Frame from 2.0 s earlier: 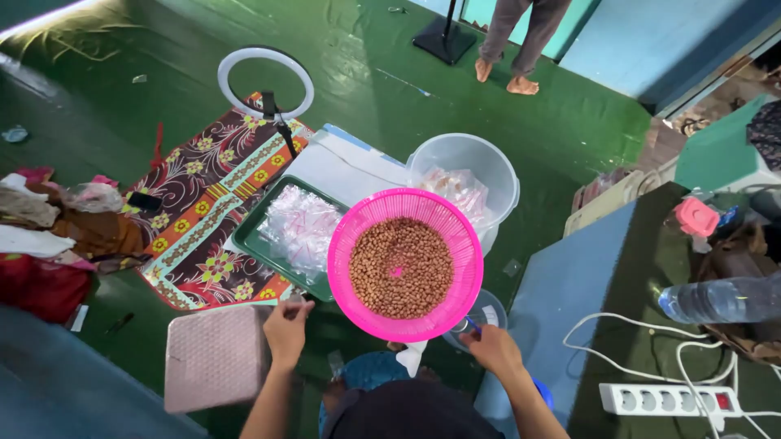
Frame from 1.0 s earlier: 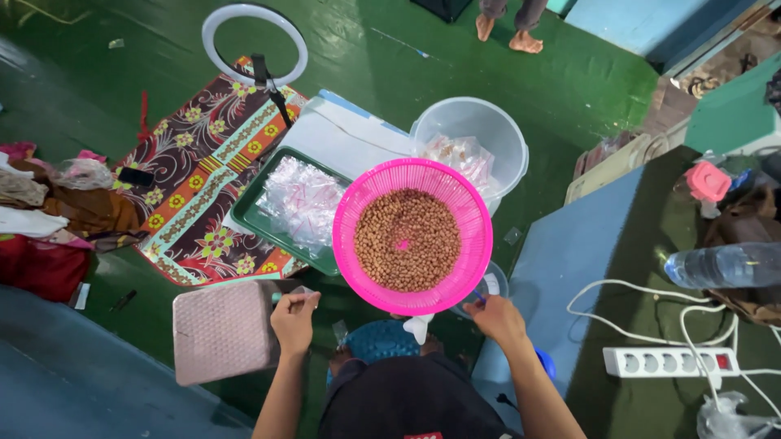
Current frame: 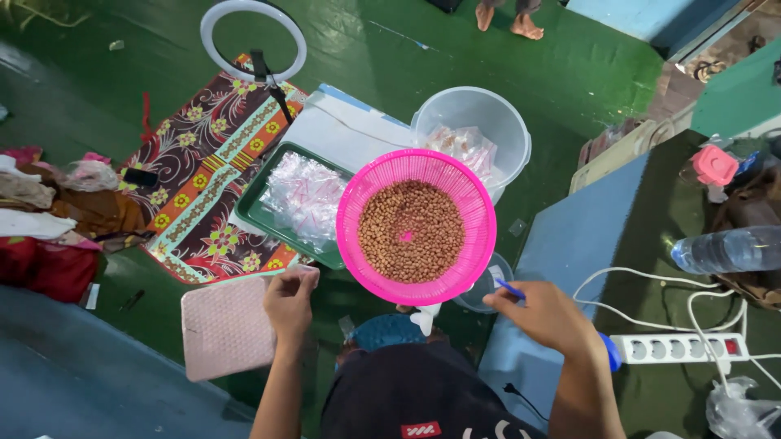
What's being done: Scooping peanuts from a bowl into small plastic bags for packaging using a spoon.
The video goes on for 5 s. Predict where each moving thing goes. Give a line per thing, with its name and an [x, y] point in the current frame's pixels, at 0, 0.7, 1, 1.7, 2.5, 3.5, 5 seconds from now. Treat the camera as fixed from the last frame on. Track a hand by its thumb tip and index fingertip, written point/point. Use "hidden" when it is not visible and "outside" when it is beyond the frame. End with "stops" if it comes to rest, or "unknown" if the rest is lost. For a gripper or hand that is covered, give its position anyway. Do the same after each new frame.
blue plastic spoon: [559, 322] [491, 328] [473, 321] [470, 309] [434, 302] [500, 283] [476, 274]
small clear zip bag: [301, 273] [300, 292] [332, 295] [426, 306] [392, 295] [439, 292] [416, 275]
left hand: [322, 268]/[310, 273] [325, 286]/[311, 292] [366, 297]/[349, 302] [438, 314]/[429, 308] [390, 300]/[391, 290] [426, 307]/[435, 291] [394, 286]/[397, 281]
right hand: [497, 300]/[499, 312] [436, 314]/[434, 324] [426, 328]/[419, 321] [428, 319]/[428, 304] [397, 296]/[400, 291] [460, 292]/[459, 284] [436, 276]/[441, 262]

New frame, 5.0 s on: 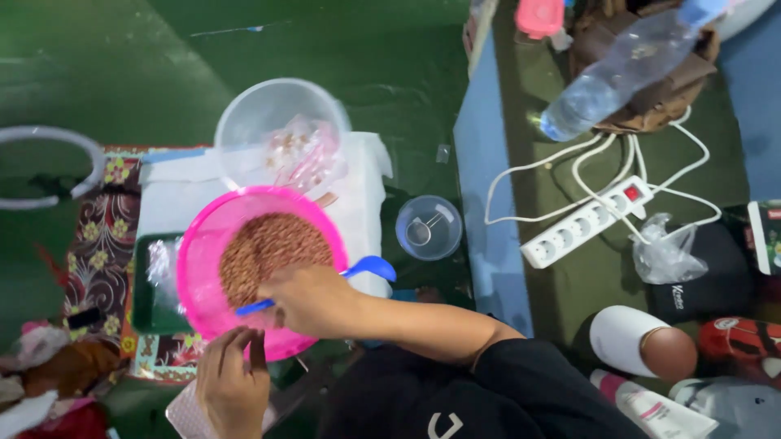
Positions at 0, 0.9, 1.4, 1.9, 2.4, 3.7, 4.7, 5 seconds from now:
blue plastic spoon: [320, 288] [282, 263] [283, 265] [282, 285] [312, 302] [268, 428] [517, 128] [325, 190]
small clear zip bag: [260, 322] [205, 344] [225, 333] [249, 299] [250, 303] [240, 433] hidden hidden
left hand: [257, 336]/[250, 334] [202, 357]/[205, 356] [236, 338]/[228, 338] [259, 306]/[244, 299] [258, 318]/[253, 315] outside outside/[242, 428] [291, 420]/[288, 410]
right hand: [268, 320]/[272, 300] [301, 278]/[287, 268] [310, 272]/[298, 263] [321, 302]/[306, 289] [340, 329]/[336, 308] outside/[247, 431] [562, 146]/[550, 132] [286, 186]/[275, 166]

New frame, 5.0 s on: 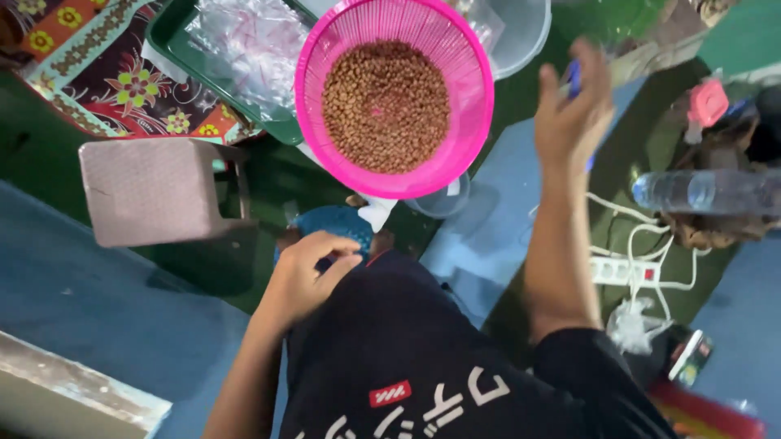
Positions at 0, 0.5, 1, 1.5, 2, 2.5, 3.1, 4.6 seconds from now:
blue plastic spoon: [580, 110] [518, 204] [474, 279] [529, 293] [443, 265] [401, 230] [446, 235] [423, 222]
small clear zip bag: hidden hidden hidden [275, 77] [367, 233] [347, 223] [379, 232] [359, 198]
left hand: [354, 261]/[352, 250] [310, 149]/[306, 141] [294, 103]/[295, 94] [286, 81]/[281, 84] [347, 223]/[352, 220] [336, 228]/[344, 213] [358, 227]/[360, 218] [351, 204]/[352, 200]
right hand: [544, 68]/[574, 45] [498, 168]/[512, 185] [454, 272]/[459, 281] [489, 249]/[496, 253] [394, 255]/[397, 197] [367, 233]/[368, 228] [407, 229]/[407, 223] [375, 210]/[380, 212]

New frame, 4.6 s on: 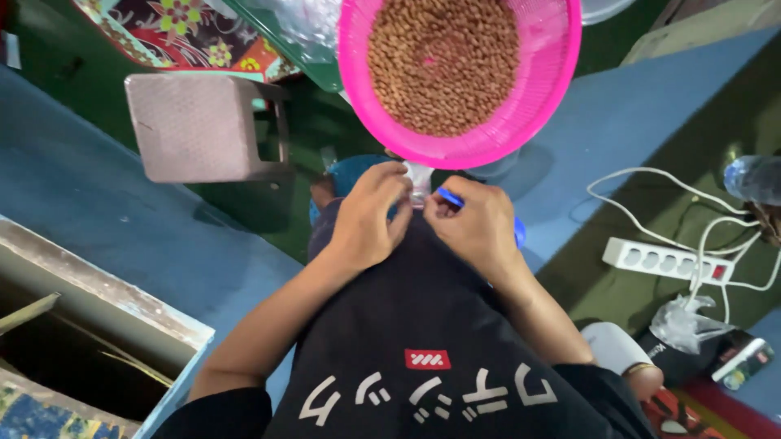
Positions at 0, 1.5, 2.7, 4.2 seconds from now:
blue plastic spoon: [483, 216] [498, 110] [520, 119] [497, 218]
small clear zip bag: [417, 189] [392, 113] [403, 112] [448, 188]
left hand: [409, 197]/[410, 193] [395, 125]/[389, 114] [412, 117]/[403, 100] [442, 195]/[453, 178]
right hand: [433, 201]/[438, 203] [518, 145]/[512, 125] [542, 155]/[538, 137] [455, 199]/[456, 195]

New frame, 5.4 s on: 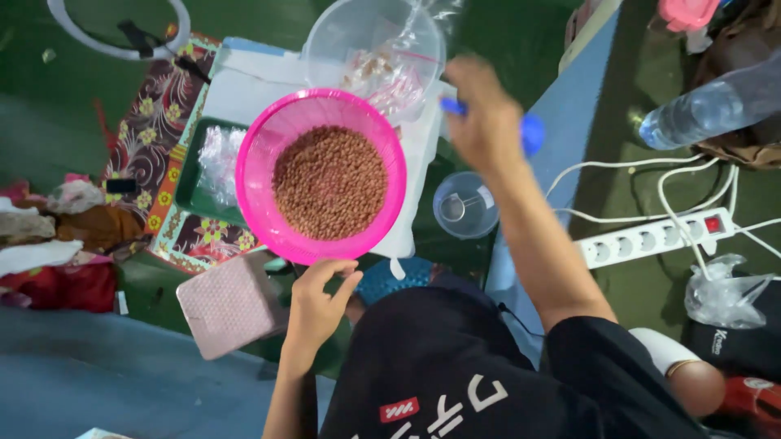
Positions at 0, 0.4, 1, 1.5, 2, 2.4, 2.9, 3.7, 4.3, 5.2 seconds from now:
blue plastic spoon: [494, 122] [472, 173] [456, 188] [448, 185] [454, 183] [453, 187] [462, 215] [440, 303] [452, 327] [342, 244]
left hand: [356, 281]/[351, 266] [349, 286]/[343, 276] [301, 237]/[292, 227] [320, 217]/[296, 172] [268, 209]/[270, 194] [270, 215]/[268, 204] [203, 207]/[196, 208] [226, 152]/[219, 144] [245, 170]/[244, 171] [299, 251]/[281, 231]
right hand: [451, 104]/[451, 72] [431, 158]/[432, 146] [420, 183]/[418, 174] [413, 186]/[416, 180] [421, 184]/[423, 178] [417, 193]/[421, 186] [421, 222]/[422, 212] [402, 292]/[416, 286] [411, 317]/[422, 310] [299, 261]/[292, 246]

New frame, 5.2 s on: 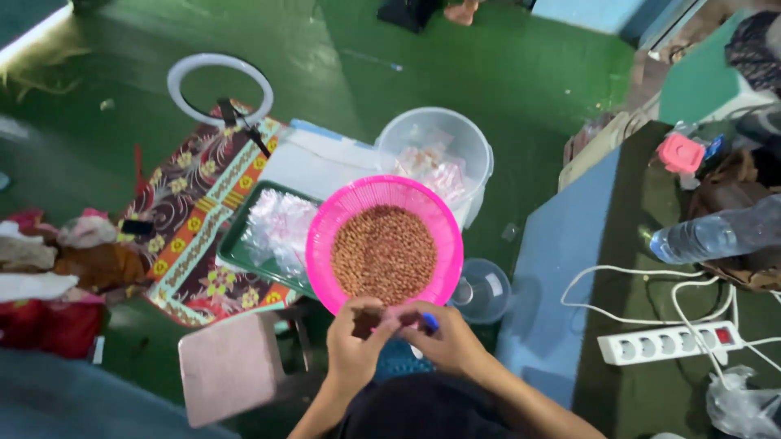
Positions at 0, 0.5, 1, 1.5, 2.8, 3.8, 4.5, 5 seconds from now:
blue plastic spoon: [439, 327] [436, 327] [470, 321] [434, 322] [431, 307] [409, 333] [400, 342] [383, 334]
small clear zip bag: [397, 320] [387, 342] [418, 321] [398, 325] [392, 328] [354, 330] [339, 318] [282, 325]
left hand: [393, 326]/[379, 306] [373, 352]/[377, 329] [417, 333]/[415, 321] [395, 328]/[392, 326] [387, 329]/[389, 321] [338, 341]/[342, 330] [325, 327]/[325, 319] [283, 334]/[283, 328]
right hand: [399, 337]/[392, 321] [405, 342]/[396, 337] [431, 328]/[430, 299] [399, 326]/[408, 321] [402, 318]/[402, 312] [372, 328]/[376, 319] [362, 335]/[361, 328] [385, 284]/[370, 300]

